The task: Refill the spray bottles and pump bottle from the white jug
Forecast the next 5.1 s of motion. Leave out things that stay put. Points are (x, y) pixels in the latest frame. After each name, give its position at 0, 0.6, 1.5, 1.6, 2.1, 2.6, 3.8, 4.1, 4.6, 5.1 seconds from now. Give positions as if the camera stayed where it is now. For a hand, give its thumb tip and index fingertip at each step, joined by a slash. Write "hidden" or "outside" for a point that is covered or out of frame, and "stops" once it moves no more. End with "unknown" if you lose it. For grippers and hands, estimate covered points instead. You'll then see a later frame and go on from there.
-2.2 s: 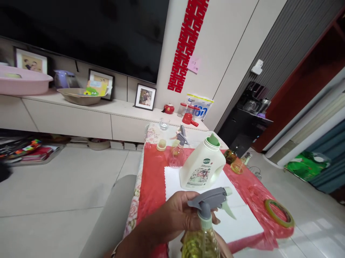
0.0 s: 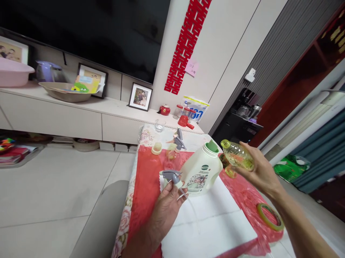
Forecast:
ribbed yellow spray bottle: (238, 156) (234, 147) (229, 138) (228, 138) (246, 175) (211, 226) (199, 223) (203, 231) (199, 232) (202, 239)
grey trigger spray head with tube: (171, 177) (171, 177) (171, 177) (171, 177) (158, 170) (151, 166) (174, 183) (176, 182) (177, 180) (194, 190)
left hand: (178, 184)/(177, 181) (178, 184)/(177, 181) (178, 184)/(177, 181) (178, 184)/(177, 181) (168, 175)/(165, 173) (161, 171)/(160, 167) (184, 193)/(184, 186) (185, 194)/(184, 186) (186, 195)/(186, 187) (203, 205)/(204, 197)
right hand: (233, 163)/(239, 142) (237, 151)/(229, 134) (239, 138)/(222, 130) (237, 138)/(221, 131) (236, 186)/(240, 159) (208, 241)/(212, 205) (197, 236)/(204, 203) (219, 214)/(199, 205) (213, 222)/(188, 226) (197, 250)/(211, 213)

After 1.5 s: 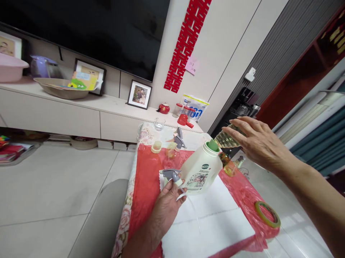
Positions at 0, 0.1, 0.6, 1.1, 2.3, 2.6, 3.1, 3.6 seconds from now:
ribbed yellow spray bottle: (229, 138) (229, 137) (246, 174) (210, 224) (199, 221) (203, 229) (199, 229) (201, 237)
grey trigger spray head with tube: (171, 176) (171, 176) (158, 168) (151, 164) (174, 182) (176, 181) (178, 179) (195, 189)
left hand: (179, 183)/(177, 180) (179, 183)/(177, 180) (168, 174)/(165, 172) (161, 170)/(160, 166) (185, 192)/(185, 185) (186, 193)/(185, 185) (187, 194)/(186, 186) (204, 204)/(204, 196)
right hand: (240, 137)/(224, 130) (238, 137)/(223, 130) (236, 185)/(240, 159) (207, 239)/(212, 203) (197, 234)/(204, 202) (219, 212)/(199, 204) (213, 220)/(188, 224) (197, 247)/(212, 211)

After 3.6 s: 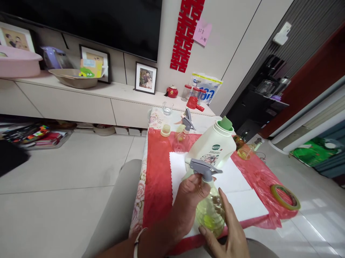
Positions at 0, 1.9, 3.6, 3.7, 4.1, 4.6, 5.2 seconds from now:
ribbed yellow spray bottle: (210, 211) (194, 136) stops
grey trigger spray head with tube: (204, 169) (197, 120) stops
smooth yellow spray bottle: (245, 151) hidden (214, 210) (212, 212) (218, 210) (224, 203) (256, 139)
grey trigger spray head with tube: (258, 142) hidden (219, 180) (213, 178) (211, 177) (184, 151) (185, 159)
left hand: (213, 183)/(214, 176) (211, 184)/(216, 187) (229, 206)/(221, 191) (229, 205)/(215, 186) (221, 196)/(220, 183) (195, 158)/(189, 152) (192, 166)/(192, 162)

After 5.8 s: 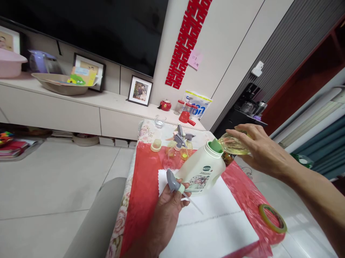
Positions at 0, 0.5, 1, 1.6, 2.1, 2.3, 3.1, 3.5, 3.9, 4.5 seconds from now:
smooth yellow spray bottle: (235, 144) (232, 137) (233, 140) (235, 207) (219, 213) (216, 213) (203, 216) (204, 216) (207, 214) (201, 216)
grey trigger spray head with tube: (174, 182) (173, 182) (173, 181) (165, 174) (163, 173) (167, 175) (176, 182) (173, 180) stops
left hand: (183, 190)/(180, 183) (183, 190)/(179, 183) (181, 189)/(179, 182) (174, 180)/(172, 177) (173, 180)/(171, 176) (177, 183)/(175, 178) (182, 194)/(184, 187) (180, 192)/(181, 185) stops
right hand: (240, 148)/(228, 132) (242, 138)/(222, 131) (240, 143)/(226, 131) (234, 214)/(232, 184) (223, 224)/(217, 194) (220, 225)/(215, 195) (221, 209)/(208, 191) (214, 226)/(217, 193) (208, 230)/(225, 195) (206, 232)/(218, 198)

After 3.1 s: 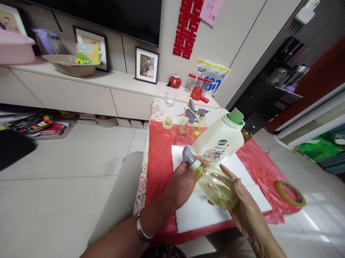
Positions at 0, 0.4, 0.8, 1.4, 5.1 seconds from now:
grey trigger spray head with tube: (189, 156) (185, 155) (185, 155) (184, 154) (218, 114)
dark green pump bottle: (246, 135) (246, 135) (246, 135) (246, 135) (249, 176)
left hand: (195, 165)/(197, 160) (192, 164)/(193, 158) (193, 164)/(193, 157) (193, 164)/(194, 156) (208, 177)/(211, 174)
right hand: (236, 182)/(222, 166) (228, 196)/(232, 168) (222, 198)/(241, 170) (219, 199)/(232, 172) (257, 192)/(247, 164)

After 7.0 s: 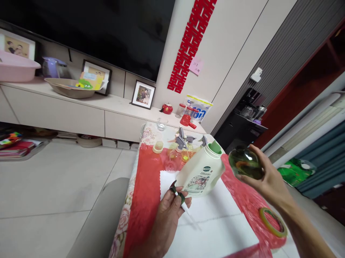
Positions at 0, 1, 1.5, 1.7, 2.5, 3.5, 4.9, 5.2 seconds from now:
dark green pump bottle: (246, 163) (234, 146) (230, 140) (229, 139) (228, 139) (217, 217) (203, 223) (199, 222)
black pump head with white tube: (179, 196) (178, 195) (177, 195) (177, 195) (177, 195) (172, 186) (179, 195) (174, 193)
left hand: (181, 194)/(182, 189) (180, 193)/(182, 189) (180, 194)/(181, 189) (181, 195)/(181, 189) (182, 196)/(180, 189) (175, 187)/(172, 181) (184, 200)/(183, 193) (180, 199)/(180, 192)
right hand: (237, 172)/(249, 146) (238, 151)/(224, 134) (240, 141)/(219, 136) (240, 139)/(218, 136) (243, 140)/(218, 135) (221, 229)/(212, 197) (225, 212)/(207, 201) (218, 225)/(209, 205)

